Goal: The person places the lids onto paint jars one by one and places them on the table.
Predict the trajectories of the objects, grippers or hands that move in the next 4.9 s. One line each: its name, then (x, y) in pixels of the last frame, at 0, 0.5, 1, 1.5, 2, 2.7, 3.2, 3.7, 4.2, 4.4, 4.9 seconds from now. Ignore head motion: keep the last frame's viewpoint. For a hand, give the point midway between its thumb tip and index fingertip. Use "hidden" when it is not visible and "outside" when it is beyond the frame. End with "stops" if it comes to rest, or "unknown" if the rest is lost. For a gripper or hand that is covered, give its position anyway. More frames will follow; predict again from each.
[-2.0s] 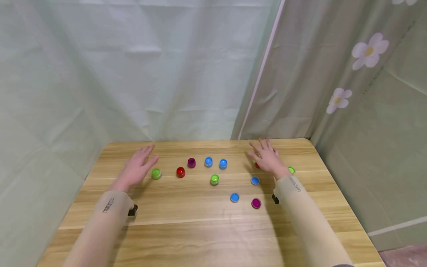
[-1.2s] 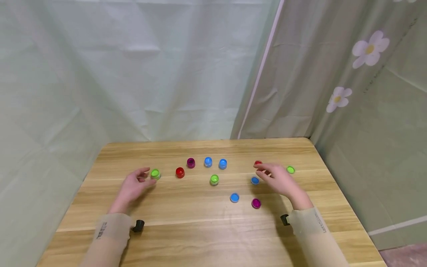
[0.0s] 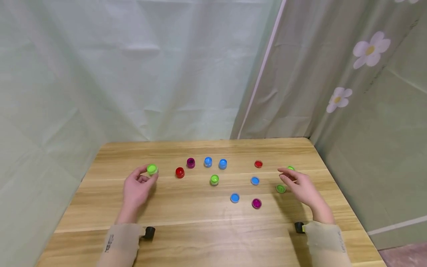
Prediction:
green paint jar: (152, 171) (166, 172) (179, 175) (181, 175) (190, 172) (206, 177) (208, 177) (209, 179) stops
green jar lid: (281, 188) (281, 188) (281, 188) (281, 188) (265, 181) (232, 166) (219, 174) (217, 178) stops
left hand: (147, 171) (160, 170) (172, 177) (175, 176) (185, 173) (200, 177) (202, 179) stops
right hand: (273, 173) (280, 177) (275, 186) (272, 188) (262, 163) (221, 167) (210, 175) (208, 179) stops

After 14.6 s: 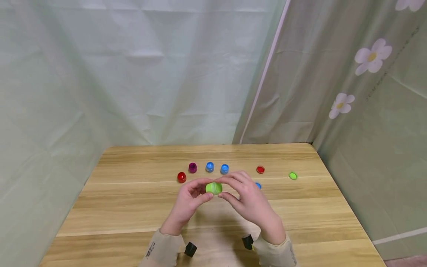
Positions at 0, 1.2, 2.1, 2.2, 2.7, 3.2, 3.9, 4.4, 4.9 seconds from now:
green paint jar: (210, 188) (211, 189) (206, 187) (200, 186) (154, 191) (150, 198) stops
green jar lid: (218, 188) (218, 187) (211, 185) (203, 184) (154, 189) (149, 195) stops
left hand: (206, 188) (207, 189) (201, 187) (193, 187) (150, 191) (143, 198) (141, 190) (170, 179) (174, 179)
right hand: (210, 189) (211, 190) (215, 182) (217, 183) (234, 189) (243, 193) (247, 192) (254, 187) (254, 190)

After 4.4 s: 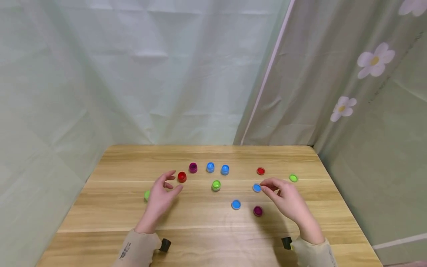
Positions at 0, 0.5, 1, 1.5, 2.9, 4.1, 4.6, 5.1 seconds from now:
red paint jar: (182, 177) (182, 177) (182, 177) (182, 175) (194, 177) (207, 182) (210, 183) (211, 186)
red jar lid: (261, 171) (261, 171) (261, 171) (261, 171) (261, 171) (235, 175) (229, 178) (221, 185)
left hand: (170, 178) (174, 178) (175, 177) (177, 175) (188, 177) (200, 182) (202, 184) (206, 186)
right hand: (254, 188) (253, 192) (255, 193) (258, 189) (251, 172) (225, 175) (219, 177) (213, 186)

